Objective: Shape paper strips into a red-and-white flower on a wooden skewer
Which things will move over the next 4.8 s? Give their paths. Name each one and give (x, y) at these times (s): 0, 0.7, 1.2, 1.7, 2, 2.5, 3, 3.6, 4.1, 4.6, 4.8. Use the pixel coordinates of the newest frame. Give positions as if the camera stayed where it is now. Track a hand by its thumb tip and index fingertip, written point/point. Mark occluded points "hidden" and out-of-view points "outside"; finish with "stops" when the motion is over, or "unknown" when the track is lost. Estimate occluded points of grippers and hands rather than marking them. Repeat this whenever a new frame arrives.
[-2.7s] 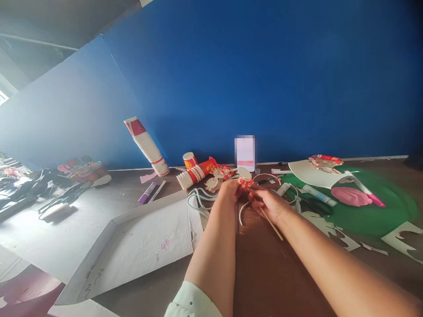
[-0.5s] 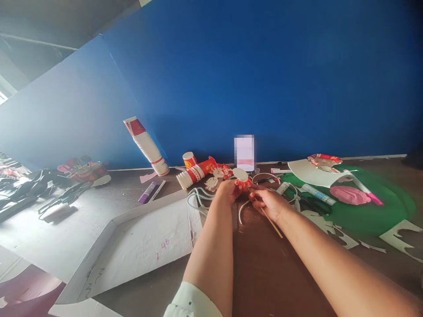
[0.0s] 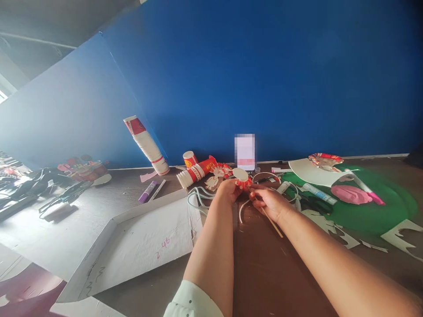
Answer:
left hand: (244, 184)/(245, 180) (242, 181)/(242, 178) (244, 179)/(242, 178) (242, 173)/(243, 175) (243, 176)/(244, 176) (243, 175)/(244, 176) (243, 175)/(244, 177) (244, 175)/(244, 177) (243, 174)/(243, 176) stops

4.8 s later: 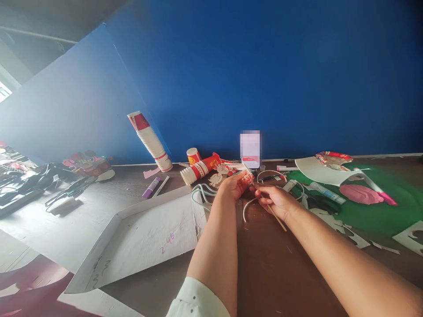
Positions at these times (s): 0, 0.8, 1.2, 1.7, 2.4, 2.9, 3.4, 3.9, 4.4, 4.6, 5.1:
red-and-white paper cup flower: (245, 173) (245, 176) (244, 176) (243, 174) (247, 170) (242, 174) (249, 172) (250, 163) (239, 169) (246, 164) (253, 162)
wooden skewer: (272, 210) (271, 211) (268, 211) (268, 211) (267, 209) (274, 205) (283, 205) (282, 203) (277, 209) (270, 212) (273, 204)
left hand: (245, 171)/(246, 172) (245, 173)/(246, 173) (245, 173)/(245, 174) (244, 172)/(243, 175) (245, 170)/(243, 174) (244, 173)/(243, 174) (246, 170)/(243, 162) (235, 167)/(236, 168) (230, 169)/(227, 170) (231, 167)/(229, 169) (236, 168)/(238, 167)
right hand: (255, 189)/(253, 184) (254, 188)/(253, 184) (250, 187)/(250, 185) (250, 187)/(250, 185) (250, 186)/(250, 184) (257, 183)/(252, 175) (265, 185)/(258, 178) (264, 180)/(258, 176) (257, 192)/(252, 189) (253, 199)/(247, 198) (253, 186)/(252, 187)

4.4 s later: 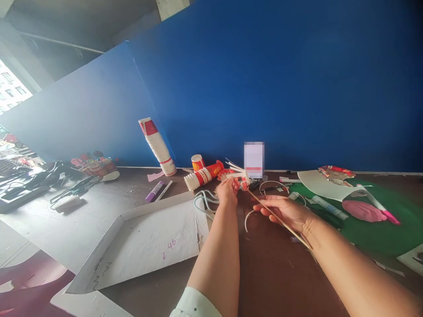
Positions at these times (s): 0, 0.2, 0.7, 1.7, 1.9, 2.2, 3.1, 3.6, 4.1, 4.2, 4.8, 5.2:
red-and-white paper cup flower: (242, 178) (249, 174) (256, 173) (267, 174) (265, 178) (275, 176) (273, 182) (275, 181) (274, 182) stops
left hand: (233, 177)/(231, 178) (234, 176)/(232, 178) (239, 177)/(241, 176) (243, 174)/(244, 178) (251, 183)/(252, 185) (255, 185)/(255, 187) (254, 185)/(255, 187) (254, 187)/(254, 188) stops
right hand: (259, 202)/(254, 199) (256, 209)/(250, 208) (256, 196)/(254, 197) (261, 192)/(260, 185) (265, 190)/(265, 185) (266, 191)/(265, 183) (261, 193)/(256, 183) (259, 194)/(254, 186) (257, 197)/(253, 186) (257, 196)/(253, 186) (256, 196)/(253, 188) (257, 197)/(252, 191)

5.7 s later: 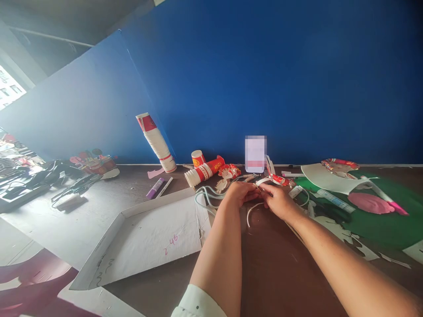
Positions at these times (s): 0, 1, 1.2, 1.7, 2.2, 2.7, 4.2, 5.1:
red-and-white paper cup flower: (276, 179) (276, 178) (276, 179) (275, 178) (276, 175) (274, 177) (251, 180) (257, 177)

